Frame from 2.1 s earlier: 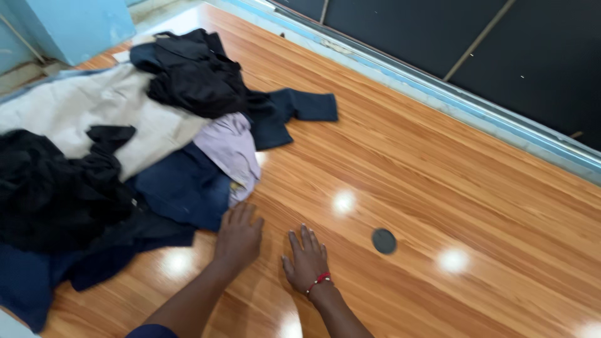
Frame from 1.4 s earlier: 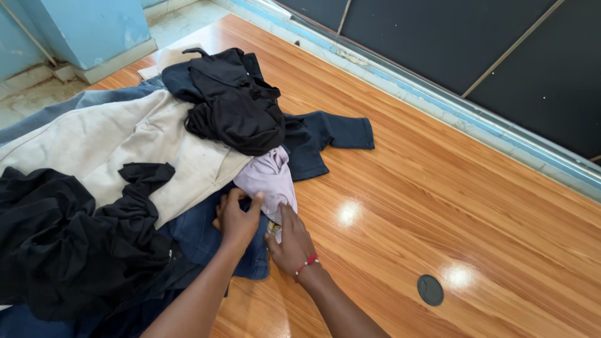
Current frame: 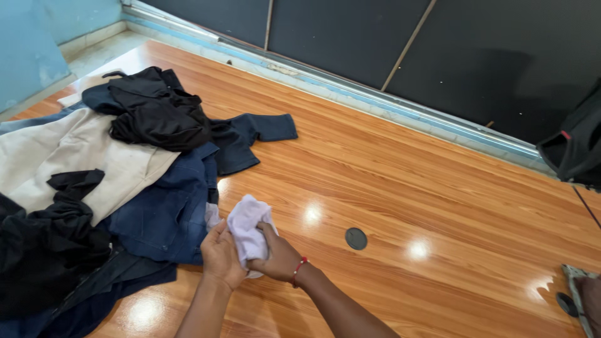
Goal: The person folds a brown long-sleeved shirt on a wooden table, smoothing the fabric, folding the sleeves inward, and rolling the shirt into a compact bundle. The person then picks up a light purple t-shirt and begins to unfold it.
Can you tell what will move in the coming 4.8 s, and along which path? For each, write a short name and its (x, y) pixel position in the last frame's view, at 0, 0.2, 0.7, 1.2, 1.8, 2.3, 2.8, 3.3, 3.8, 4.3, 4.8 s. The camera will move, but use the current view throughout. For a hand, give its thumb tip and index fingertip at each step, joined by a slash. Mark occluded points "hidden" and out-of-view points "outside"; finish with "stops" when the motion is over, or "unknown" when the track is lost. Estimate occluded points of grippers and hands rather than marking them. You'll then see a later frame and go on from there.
light purple t-shirt: (247, 230) (271, 238) (318, 268) (305, 273) (310, 284) (307, 269) (332, 282) (400, 290) (386, 302) (388, 301) (404, 321)
left hand: (224, 220)/(250, 211) (257, 221)/(278, 219) (304, 228)/(319, 238) (289, 275)/(291, 274) (311, 264)/(301, 274) (293, 238)/(295, 246) (310, 249)/(309, 245) (346, 221)/(342, 219) (404, 317)/(390, 310) outside/(430, 333) outside
right hand: (248, 265)/(256, 223) (274, 252)/(273, 230) (342, 211)/(336, 208) (325, 277)/(324, 283) (322, 264)/(313, 266) (366, 262)/(354, 269) (395, 283)/(387, 285) (537, 315)/(509, 297) outside outside/(469, 331) outside

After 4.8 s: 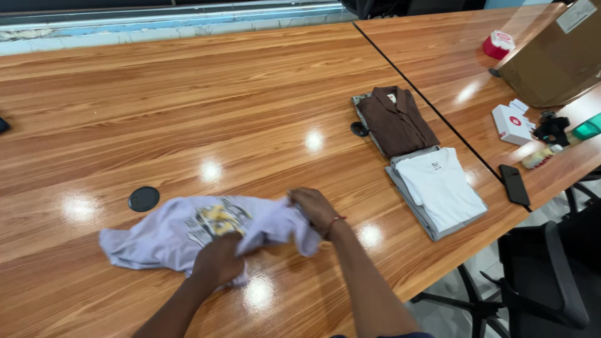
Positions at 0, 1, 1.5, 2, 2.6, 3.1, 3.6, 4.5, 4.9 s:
light purple t-shirt: (211, 232) (215, 238) (246, 232) (241, 209) (235, 207) (227, 197) (231, 192) (208, 196) (205, 196)
left hand: (239, 261)/(240, 241) (261, 215)/(266, 212) (234, 187)/(256, 191) (181, 170)/(208, 171) (174, 183)/(178, 183) (185, 235)/(147, 230) (178, 214)/(168, 223) (146, 213)/(137, 169) (142, 220)/(129, 183)
right hand: (290, 192)/(289, 204) (298, 183)/(289, 174) (276, 196)/(266, 200) (295, 201)/(288, 197) (304, 144)/(310, 132) (264, 229)/(280, 236) (251, 214)/(255, 218) (243, 207)/(246, 185) (243, 204)/(260, 188)

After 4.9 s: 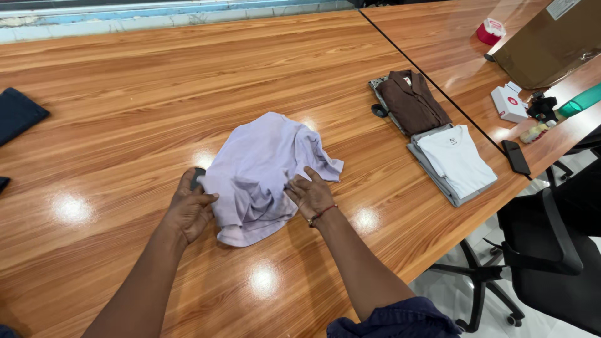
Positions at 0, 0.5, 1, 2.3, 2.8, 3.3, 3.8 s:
light purple t-shirt: (263, 177) (258, 183) (250, 187) (217, 232) (211, 230) (219, 236) (258, 230)
left hand: (216, 200)/(193, 168) (221, 231)/(217, 232) (204, 227)/(206, 227) (122, 261)/(89, 259) (260, 240)/(251, 221) (320, 234)/(299, 193) (352, 227)/(345, 206)
right hand: (297, 183)/(305, 169) (271, 236)/(284, 206) (267, 242)/(260, 225) outside/(183, 321) (289, 215)/(299, 192) (314, 198)/(320, 194) (350, 192)/(354, 200)

